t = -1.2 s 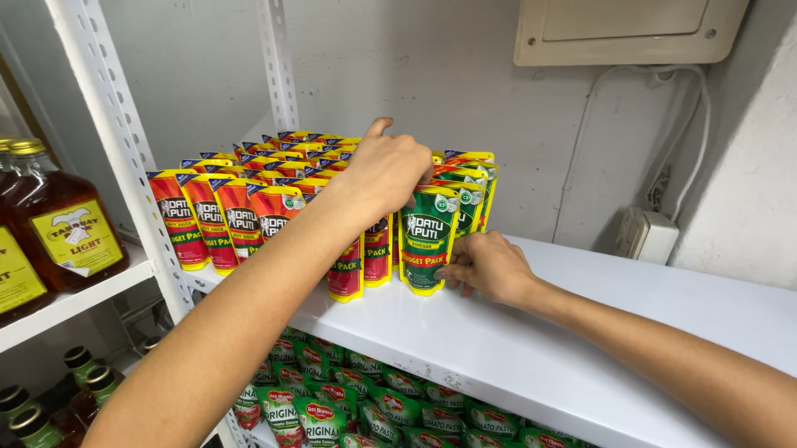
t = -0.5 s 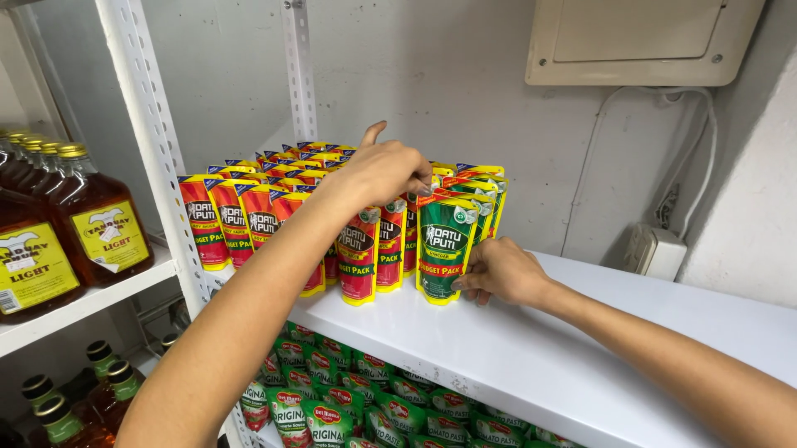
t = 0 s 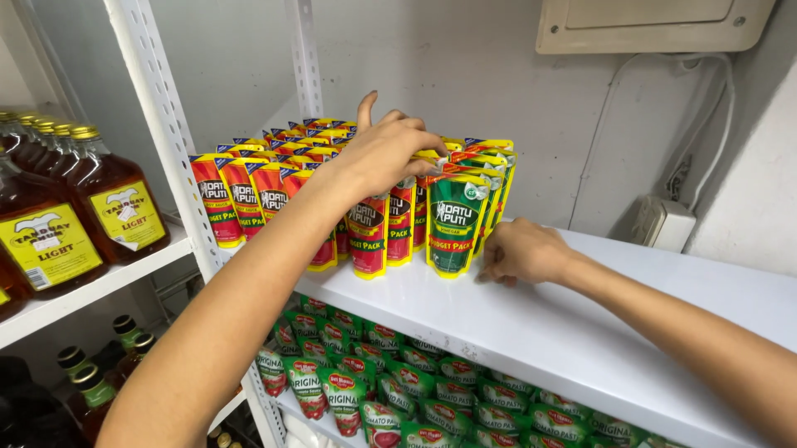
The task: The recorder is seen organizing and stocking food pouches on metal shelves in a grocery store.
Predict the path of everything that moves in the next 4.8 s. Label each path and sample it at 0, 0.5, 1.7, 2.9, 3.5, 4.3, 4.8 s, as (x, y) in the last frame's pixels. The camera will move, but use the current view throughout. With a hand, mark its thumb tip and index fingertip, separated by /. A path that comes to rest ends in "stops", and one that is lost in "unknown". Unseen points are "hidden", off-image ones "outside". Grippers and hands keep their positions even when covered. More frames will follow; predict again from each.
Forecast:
left hand: (433, 174)/(442, 154) (402, 229)/(415, 155) outside outside outside outside outside
right hand: (482, 280)/(496, 276) (441, 319)/(459, 315) outside outside outside outside outside

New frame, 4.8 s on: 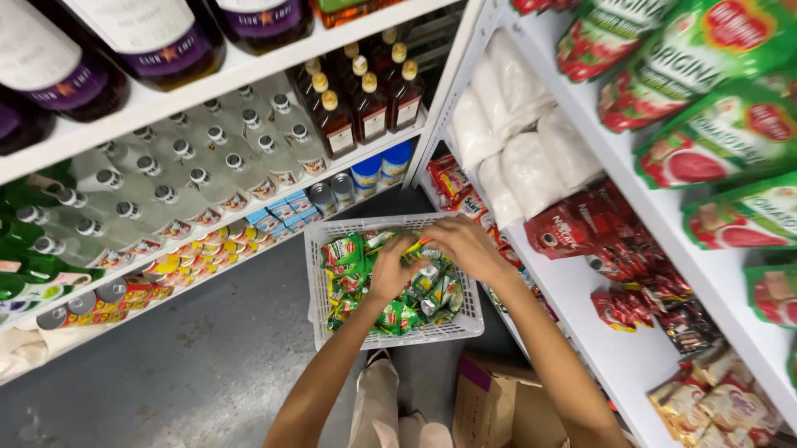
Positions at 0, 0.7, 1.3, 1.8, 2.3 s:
green Datu Puti vinegar pouch with price sticker: (417, 246) (495, 247) outside hidden hidden
left hand: (427, 260)/(416, 235) (490, 270)/(492, 247) outside unknown
right hand: (434, 244)/(426, 232) (535, 282)/(544, 256) outside unknown

